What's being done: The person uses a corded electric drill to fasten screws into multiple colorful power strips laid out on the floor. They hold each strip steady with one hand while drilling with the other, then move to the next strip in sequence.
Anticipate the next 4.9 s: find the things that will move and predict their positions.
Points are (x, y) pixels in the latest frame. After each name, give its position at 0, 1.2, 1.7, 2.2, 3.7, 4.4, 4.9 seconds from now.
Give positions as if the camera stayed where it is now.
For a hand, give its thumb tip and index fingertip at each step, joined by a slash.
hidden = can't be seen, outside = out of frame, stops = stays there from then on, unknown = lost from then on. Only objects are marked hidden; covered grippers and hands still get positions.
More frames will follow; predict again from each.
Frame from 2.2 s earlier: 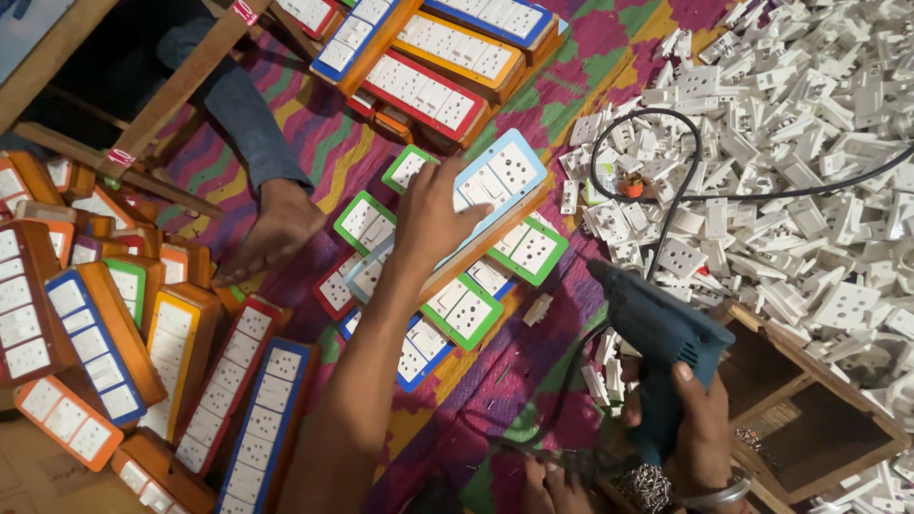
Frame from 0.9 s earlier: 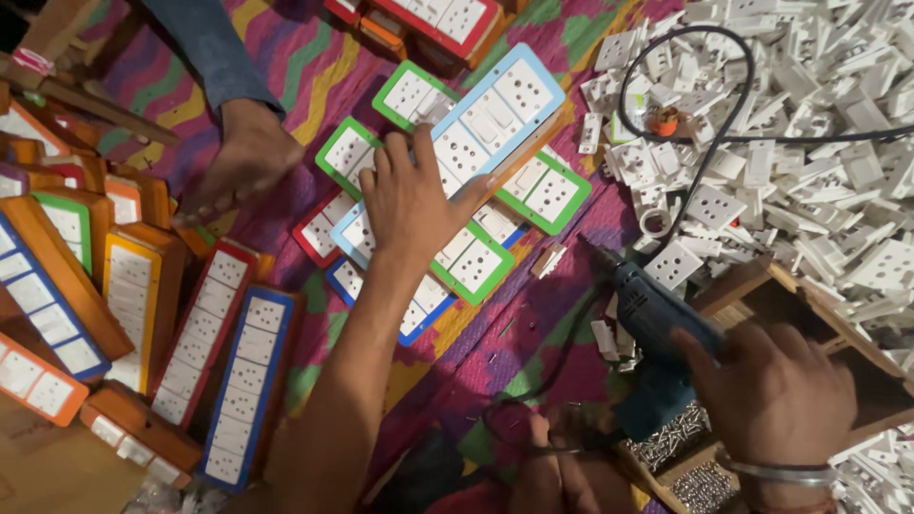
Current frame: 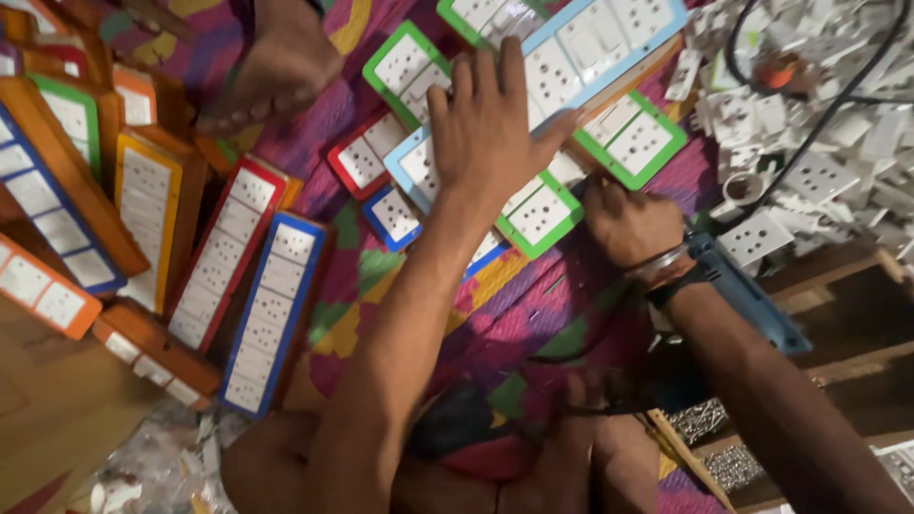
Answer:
light blue socket faceplate: (540, 86) (532, 79) (534, 81) (536, 73) (370, 251) (484, 87) (561, 52)
wooden power strip base box: (588, 109) (579, 110) (576, 109) (570, 120) (545, 127) stops
small white plastic switch: hidden (601, 278) (583, 272) stops
left hand: (571, 116)/(503, 37) (570, 109)/(505, 32) (571, 110)/(508, 31) (558, 127)/(518, 17) (364, 296)/(398, 252) (494, 162)/(434, 42) (569, 123)/(529, 2)
right hand: (603, 197)/(598, 176) (585, 290)/(611, 253) (626, 238)/(629, 230) (617, 213)/(621, 208) (623, 232)/(611, 204) (767, 357)/(821, 336) (667, 367)/(723, 349)

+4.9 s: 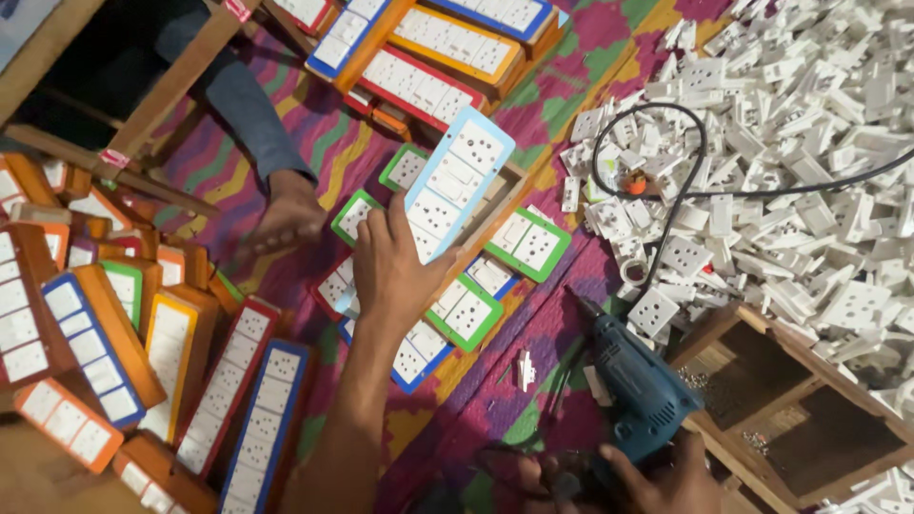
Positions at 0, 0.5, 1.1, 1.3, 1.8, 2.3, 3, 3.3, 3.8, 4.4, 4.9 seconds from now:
teal corded electric drill: (643, 385) (657, 368) (660, 358) (604, 282) (590, 256) (589, 255) (584, 247) (586, 269) (575, 271) (619, 256) (614, 232)
light blue socket faceplate: (431, 214) (432, 229) (435, 234) (431, 242) (438, 226) (438, 227) (440, 227) (448, 214) (448, 210) (448, 235) (445, 233)
left hand: (453, 256)/(400, 191) (443, 245)/(412, 210) (435, 239)/(424, 214) (444, 230)/(425, 198) (456, 203)/(449, 168) (457, 200)/(452, 168) (456, 203)/(452, 165) (459, 206)/(447, 184) (457, 205)/(446, 186) (474, 200)/(467, 155) (477, 188)/(475, 148)
right hand: (614, 455)/(663, 430) (643, 423)/(652, 395) (638, 427)/(655, 364) (592, 351)/(610, 289) (582, 327)/(591, 269) (576, 325)/(587, 266) (575, 314)/(587, 256) (578, 341)/(592, 282) (570, 336)/(583, 277) (602, 319)/(605, 273) (602, 297)/(604, 247)

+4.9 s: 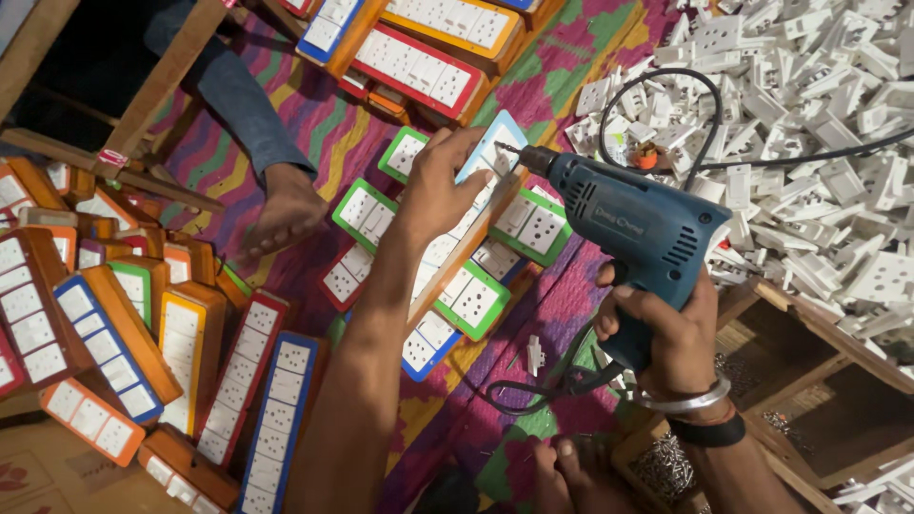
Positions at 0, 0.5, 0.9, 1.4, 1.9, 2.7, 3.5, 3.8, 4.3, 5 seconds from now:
teal corded electric drill: (643, 228) (643, 261) (586, 300) (584, 303) (554, 327) (546, 357) (537, 365) (536, 362) (551, 379) (531, 377)
light blue socket faceplate: (457, 221) (458, 219) (446, 214) (443, 216) (440, 222) (444, 219) (438, 225) (439, 223) (446, 218) (447, 213)
left hand: (490, 174)/(489, 130) (470, 214)/(467, 146) (442, 227)/(439, 196) (439, 241)/(435, 199) (419, 260)/(412, 232) (409, 281)/(402, 256) (409, 295)/(397, 262) (410, 294)/(396, 269) (400, 317)/(392, 270) (398, 310)/(385, 284)
right hand: (626, 295)/(628, 239) (626, 329)/(630, 265) (574, 374)/(585, 312) (569, 376)/(580, 317) (548, 403)/(557, 344) (540, 432)/(549, 367) (533, 442)/(545, 378) (535, 440)/(543, 373) (540, 454)/(547, 389) (531, 456)/(537, 387)

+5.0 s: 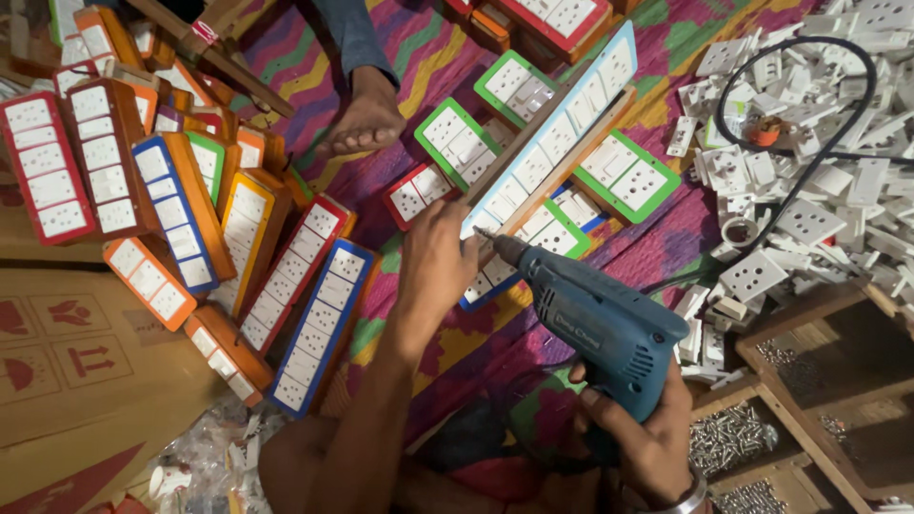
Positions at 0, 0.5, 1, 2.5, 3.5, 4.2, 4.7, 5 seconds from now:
teal corded electric drill: (606, 321) (683, 334) (787, 340) (737, 304) (750, 161) (755, 174) (729, 178) (724, 175)
light blue socket faceplate: (546, 143) (576, 110) (560, 107) (524, 149) (505, 150) (520, 156) (512, 148) (511, 152)
left hand: (473, 235)/(465, 206) (526, 176)/(504, 141) (633, 19)/outside (478, 182)/(459, 141) (600, 94)/(592, 61) (582, 122)/(592, 62) (574, 118)/(569, 76) (565, 120)/(565, 72)
right hand: (593, 395)/(609, 332) (660, 415)/(676, 350) (749, 421)/(760, 357) (709, 374)/(721, 315) (715, 226)/(737, 172) (720, 245)/(741, 186) (701, 253)/(718, 196) (697, 246)/(720, 186)

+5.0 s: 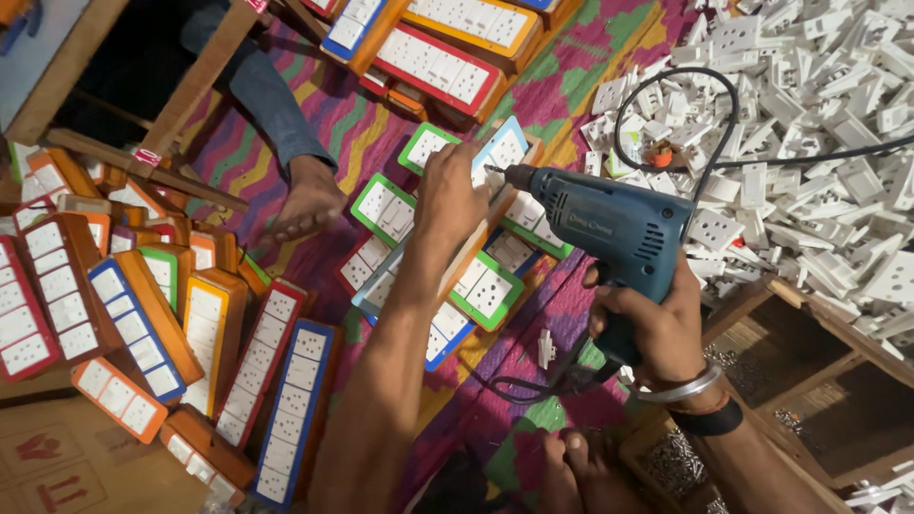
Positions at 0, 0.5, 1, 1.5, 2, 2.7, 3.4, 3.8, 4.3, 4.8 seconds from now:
teal corded electric drill: (617, 226) (620, 247) (615, 245) (620, 245) (611, 242) (599, 267) (601, 286) (573, 292) (574, 301) (561, 319)
left hand: (483, 185)/(474, 145) (473, 198)/(473, 155) (472, 194)/(466, 163) (472, 195)/(466, 166) (472, 195)/(467, 168) (454, 219)/(451, 185) (436, 242)/(441, 201) (433, 239)/(429, 217) (432, 259)/(430, 220) (426, 272)/(417, 239)
right hand: (608, 293)/(618, 235) (607, 314)/(615, 258) (607, 315)/(611, 260) (611, 317)/(610, 260) (606, 312)/(609, 259) (595, 343)/(592, 286) (593, 358)/(590, 296) (573, 367)/(569, 306) (569, 379)/(568, 318) (562, 401)/(560, 343)

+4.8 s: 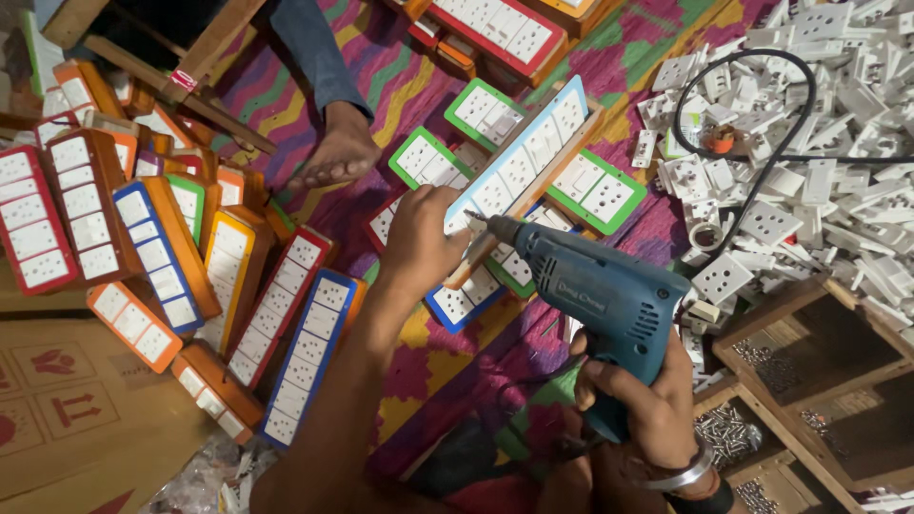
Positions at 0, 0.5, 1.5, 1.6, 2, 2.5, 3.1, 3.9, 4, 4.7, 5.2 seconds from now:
teal corded electric drill: (606, 288) (614, 304) (604, 304) (614, 319) (586, 326) (590, 326) (794, 347) (718, 345) (702, 344) (712, 358) (702, 369)
light blue socket faceplate: (500, 183) (502, 181) (502, 186) (513, 185) (504, 180) (501, 183) (511, 170) outside outside outside outside
wooden power strip base box: (528, 197) (528, 197) (528, 197) (528, 197) (528, 197) (528, 197) (544, 186) outside outside outside outside
green-rimmed power strip: (483, 221) (483, 221) (483, 221) (483, 221) (483, 221) (483, 221) (483, 221) (483, 221) (483, 221) (483, 221) (480, 242)
left hand: (464, 231)/(458, 197) (458, 246)/(458, 200) (457, 253)/(458, 209) (454, 263)/(456, 213) (446, 255)/(436, 228) (440, 252)/(431, 234) (461, 245)/(441, 222) (497, 48)/outside (498, 2)/outside (465, 189)/(491, 127) (472, 274)/(484, 205)
right hand: (598, 369)/(601, 313) (597, 383)/(606, 316) (592, 388)/(598, 324) (597, 400)/(600, 334) (583, 409)/(589, 337) (590, 415)/(589, 342) (787, 427)/(776, 362) (663, 369)/(661, 344) (653, 362)/(652, 338) (637, 374)/(637, 351) (689, 415)/(681, 380)

